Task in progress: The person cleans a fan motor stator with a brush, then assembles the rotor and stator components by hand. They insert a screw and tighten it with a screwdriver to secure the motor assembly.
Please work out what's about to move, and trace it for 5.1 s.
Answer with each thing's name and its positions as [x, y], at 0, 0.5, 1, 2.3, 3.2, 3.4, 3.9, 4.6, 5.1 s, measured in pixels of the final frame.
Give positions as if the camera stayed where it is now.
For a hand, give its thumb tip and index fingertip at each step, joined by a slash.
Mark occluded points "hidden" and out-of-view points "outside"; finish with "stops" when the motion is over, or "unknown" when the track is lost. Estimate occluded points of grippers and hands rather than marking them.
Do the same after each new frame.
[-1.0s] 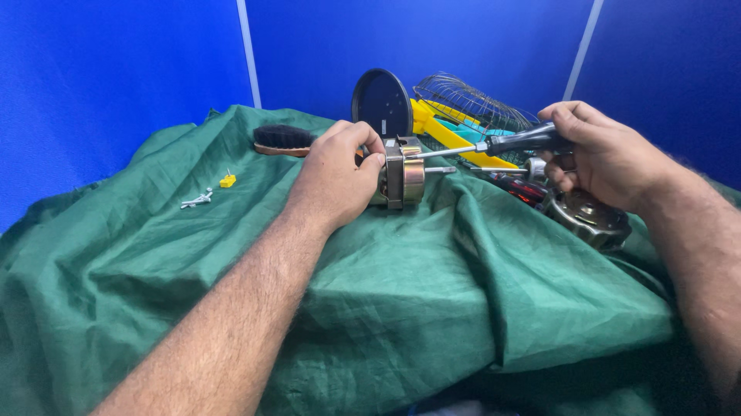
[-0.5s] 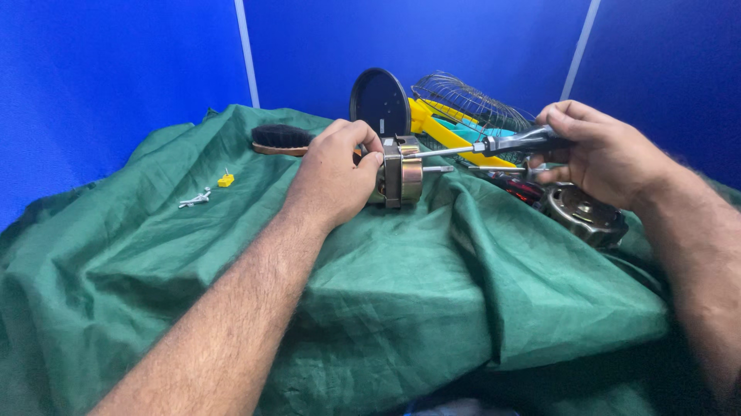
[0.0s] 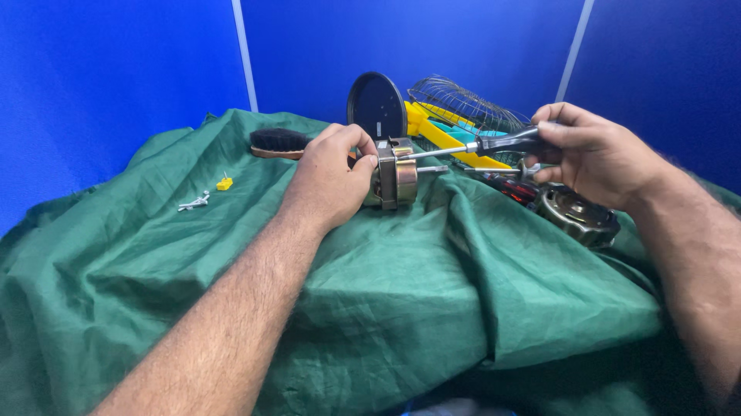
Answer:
right hand: [547, 127]/[537, 124] [551, 135]/[546, 121] [555, 131]/[547, 119] [556, 125]/[551, 110] [547, 129]/[544, 112] [537, 120]/[530, 125] [536, 129]/[530, 124] [539, 122]/[526, 135] [530, 145]/[524, 138]

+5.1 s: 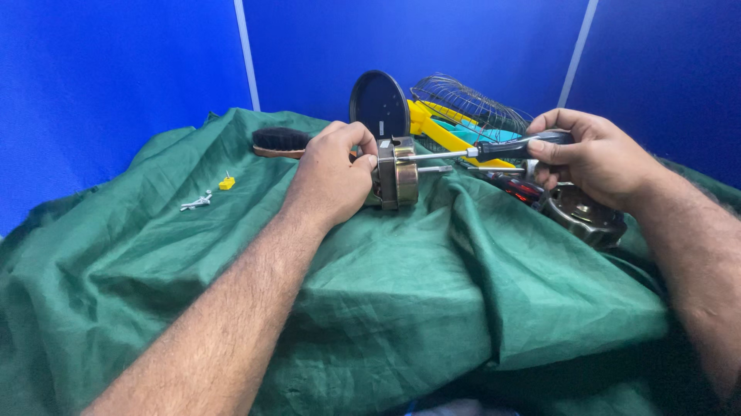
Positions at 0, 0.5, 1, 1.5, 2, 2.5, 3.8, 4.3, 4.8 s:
black-handled screwdriver: [490, 151] [495, 152] [553, 73] [547, 72] [515, 88] [412, 143] [458, 120] [465, 127] [467, 125]
metal fan motor assembly: [391, 174] [391, 173] [386, 177] [386, 181] [389, 182] [393, 189] [392, 179] [399, 176] [396, 187]
left hand: [372, 159]/[369, 157] [374, 157]/[372, 155] [370, 162]/[375, 137] [370, 164]/[384, 147] [373, 166]/[383, 143] [381, 170]/[385, 158] [379, 139]/[356, 172] [394, 201]/[369, 143] [412, 202]/[388, 158]
right hand: [533, 144]/[527, 137] [542, 137]/[534, 143] [615, 75]/[568, 102] [574, 94]/[536, 106] [527, 107]/[496, 121] [403, 184]/[420, 158] [442, 154]/[440, 159] [445, 160]/[442, 163] [439, 178]/[454, 168]

